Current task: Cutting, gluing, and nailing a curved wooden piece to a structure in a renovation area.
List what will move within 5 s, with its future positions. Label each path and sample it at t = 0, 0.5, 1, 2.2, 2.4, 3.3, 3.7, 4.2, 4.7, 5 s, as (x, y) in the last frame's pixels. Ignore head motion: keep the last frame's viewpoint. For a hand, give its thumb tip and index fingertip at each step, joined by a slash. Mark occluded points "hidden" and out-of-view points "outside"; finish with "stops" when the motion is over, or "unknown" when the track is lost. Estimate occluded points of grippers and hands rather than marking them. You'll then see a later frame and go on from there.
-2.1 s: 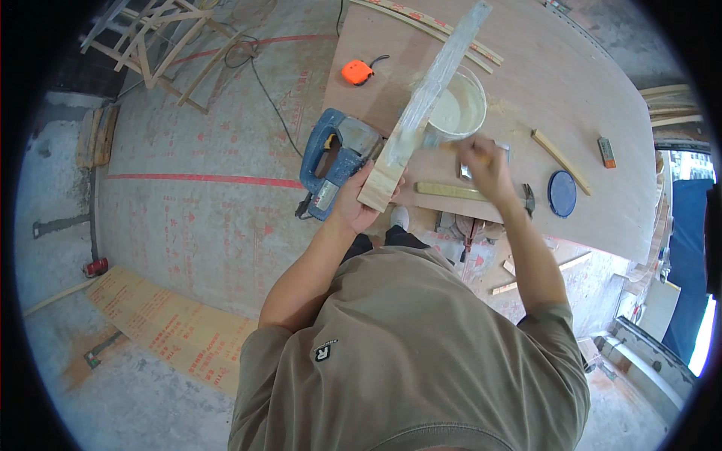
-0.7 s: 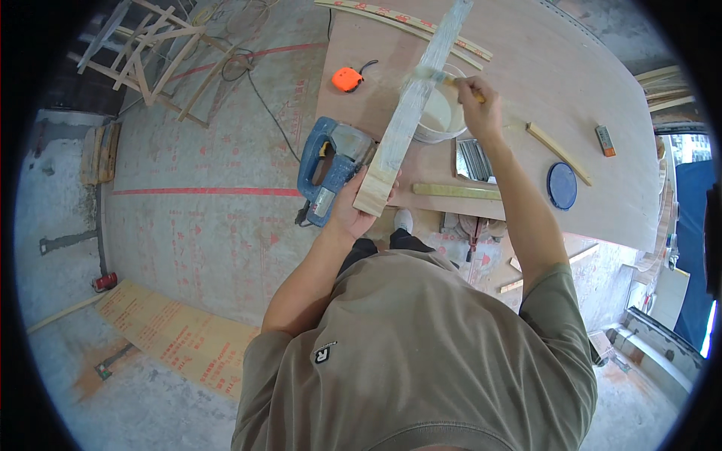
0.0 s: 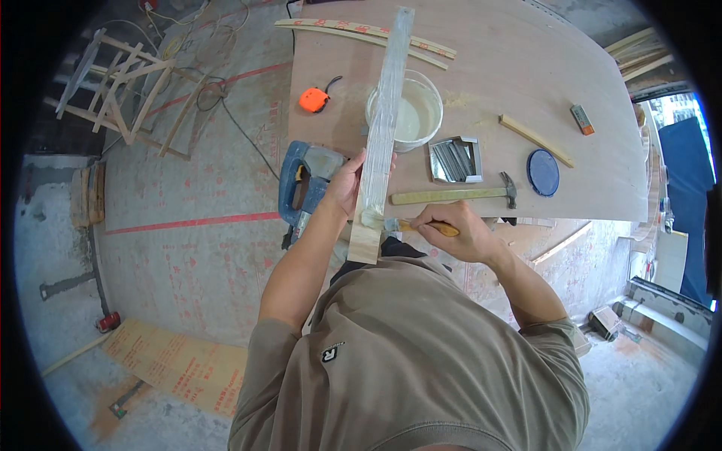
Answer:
long flat plywood strip: (382, 133) (296, 129) (214, 179) (271, 201) (275, 205) (271, 210) (270, 212) (269, 209) stops
paintbrush with yellow handle: (408, 224) (418, 108) (444, 107) (412, 153) (416, 146) (422, 127) (453, 92) (412, 119) (394, 136) (455, 110)
left hand: (362, 148)/(389, 151) (309, 152)/(309, 125) (283, 181)/(254, 154) (338, 166)/(309, 151) (335, 168)/(304, 151) (330, 177)/(300, 163) (331, 182)/(296, 167) (331, 183)/(297, 167) (326, 184)/(291, 171) (321, 185)/(287, 172)
right hand: (425, 228)/(421, 226) (421, 107)/(422, 106) (463, 99)/(457, 110) (423, 162)/(416, 150) (426, 158)/(417, 147) (434, 145)/(430, 130) (466, 103)/(456, 93) (431, 131)/(419, 120) (422, 140)/(410, 132) (473, 122)/(464, 112)

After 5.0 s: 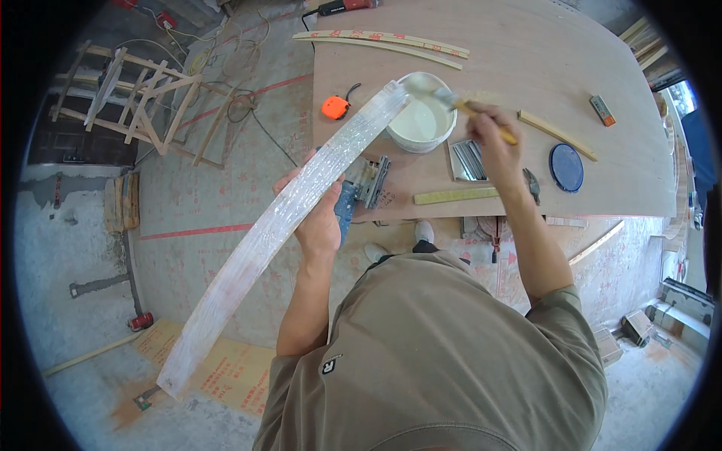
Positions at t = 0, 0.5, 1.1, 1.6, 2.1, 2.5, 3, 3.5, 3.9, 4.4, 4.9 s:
long flat plywood strip: (287, 209) (284, 203) (288, 203) (280, 222) (263, 228) (279, 180) (250, 180) (271, 171) (274, 159) (276, 156) (293, 154)
paintbrush with yellow handle: (463, 106) (448, 120) (444, 100) (448, 118) (440, 123) (181, 312) (156, 286) (173, 383) (112, 211) (36, 219) hidden
left hand: (339, 184)/(307, 174) (339, 178)/(305, 167) (345, 180)/(311, 165) (349, 182)/(317, 164) (359, 174)/(334, 155) (386, 151)/(373, 140) (378, 163)/(361, 151) (371, 170)/(351, 149) (391, 193)/(386, 163) (396, 206)/(393, 174) (402, 218)/(403, 185)
right hand: (481, 117)/(472, 107) (465, 131)/(456, 124) (457, 111)/(449, 105) (461, 132)/(455, 125) (460, 136)/(449, 125) (214, 318)/(185, 299) (205, 309)/(170, 313) (203, 389)/(179, 392) (93, 183)/(108, 192) unknown

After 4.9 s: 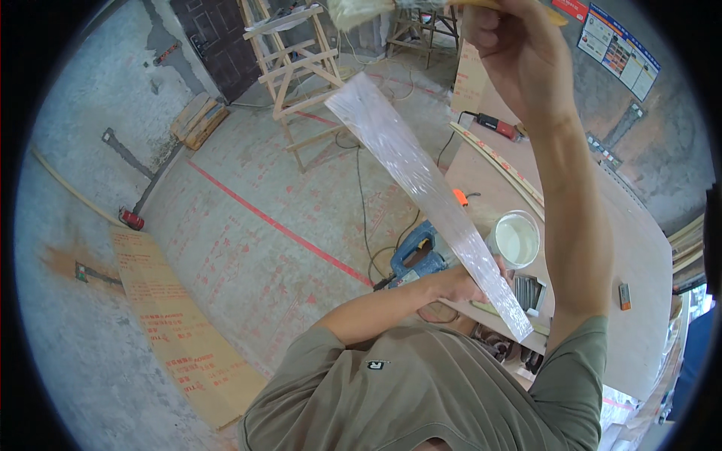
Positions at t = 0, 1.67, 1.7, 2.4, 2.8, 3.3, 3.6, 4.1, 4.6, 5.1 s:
long flat plywood strip: (446, 212) (458, 206) (459, 201) (434, 180) (417, 171) (403, 178) (409, 186) (406, 210) (354, 206) (234, 194)
paintbrush with yellow handle: (451, 5) hidden hidden (529, 210) (524, 255) (530, 258) (545, 260) (545, 260) (520, 252) hidden
left hand: (486, 301)/(504, 279) (480, 296)/(500, 274) (481, 294)/(500, 271) (472, 256)/(488, 227) (475, 230)/(477, 211) (461, 216)/(472, 189) (464, 226)/(470, 196) (446, 234)/(443, 205) (389, 225)/(380, 193) (245, 197)/(248, 186)
right hand: outside outside outside (536, 225)/(527, 217) (503, 278)/(502, 263) (506, 279)/(506, 266) (529, 273)/(527, 264) (541, 256)/(540, 258) (441, 262)/(452, 250) (278, 227)/(286, 219)

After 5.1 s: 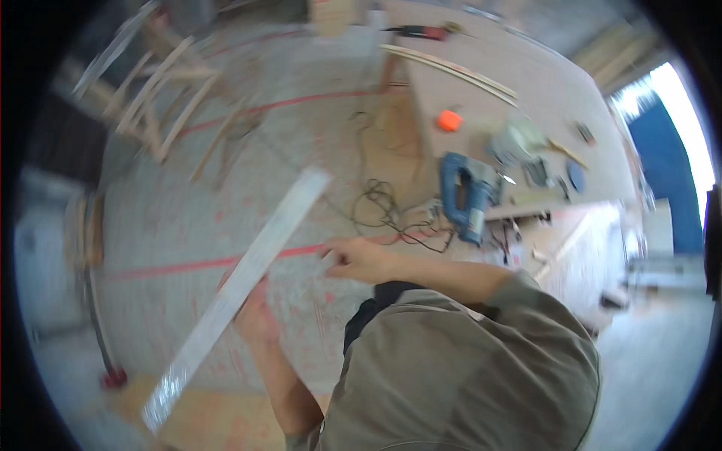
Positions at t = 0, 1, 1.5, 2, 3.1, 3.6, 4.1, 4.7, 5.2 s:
long flat plywood strip: (239, 288) (100, 179) hidden hidden hidden hidden hidden hidden hidden
left hand: (262, 279)/(244, 261) (110, 169)/(106, 166) unknown
right hand: (331, 275)/(325, 257) (273, 150)/(279, 141) (192, 48)/(192, 42) (118, 39)/(114, 40) unknown

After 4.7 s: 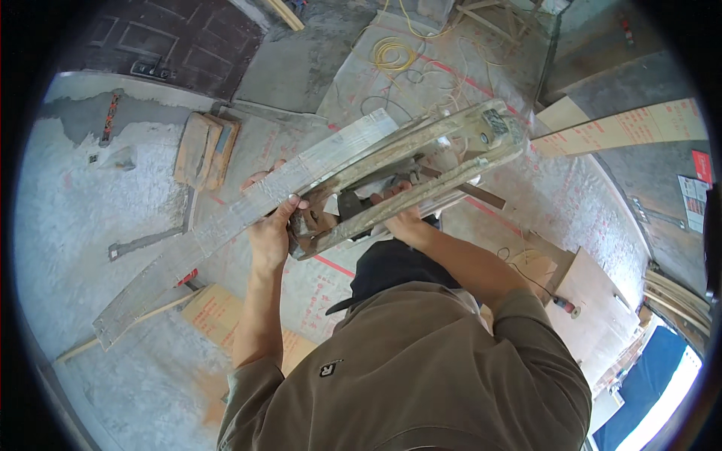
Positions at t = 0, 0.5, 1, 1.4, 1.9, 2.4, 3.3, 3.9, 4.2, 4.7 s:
long flat plywood strip: (243, 214) (257, 200) (268, 187) (258, 161) (234, 141) (423, 279) (517, 348) (528, 355) (528, 347) (529, 346)
grey nail gun: (367, 203) (393, 185) (405, 171) stops
left hand: (296, 196)/(273, 178) (289, 201)/(268, 184) (259, 214)/(243, 190) (235, 220)/(237, 190) (222, 174)/(233, 157) (434, 281)/(450, 268) (517, 347)/(520, 346) (530, 357)/(529, 357) (531, 348)/(529, 348) (532, 345)/(530, 346)
right hand: (384, 206)/(378, 197) (392, 184)/(387, 176) (407, 236)/(405, 213) (401, 228)/(400, 205) (404, 218)/(405, 203) (423, 274)/(425, 265) (534, 385)/(531, 390) (536, 385)/(536, 385) (533, 393)/(532, 392) (530, 388)/(526, 387)

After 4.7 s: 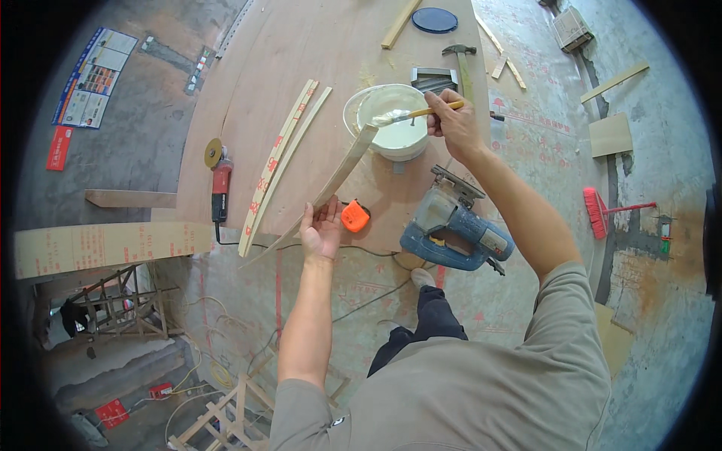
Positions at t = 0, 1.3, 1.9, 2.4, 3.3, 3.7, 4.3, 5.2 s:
long flat plywood strip: (316, 205) (297, 211) (227, 326) outside hidden hidden outside outside
paintbrush with yellow handle: (420, 114) (442, 107) hidden hidden hidden hidden hidden hidden
left hand: (307, 204)/(319, 201) (284, 219)/(293, 205) (234, 338)/(219, 323) (271, 442)/(264, 444) unknown
right hand: (431, 93)/(438, 108) (440, 95)/(449, 101) (446, 114)/(460, 82) (339, 336)/(334, 324) outside outside outside outside

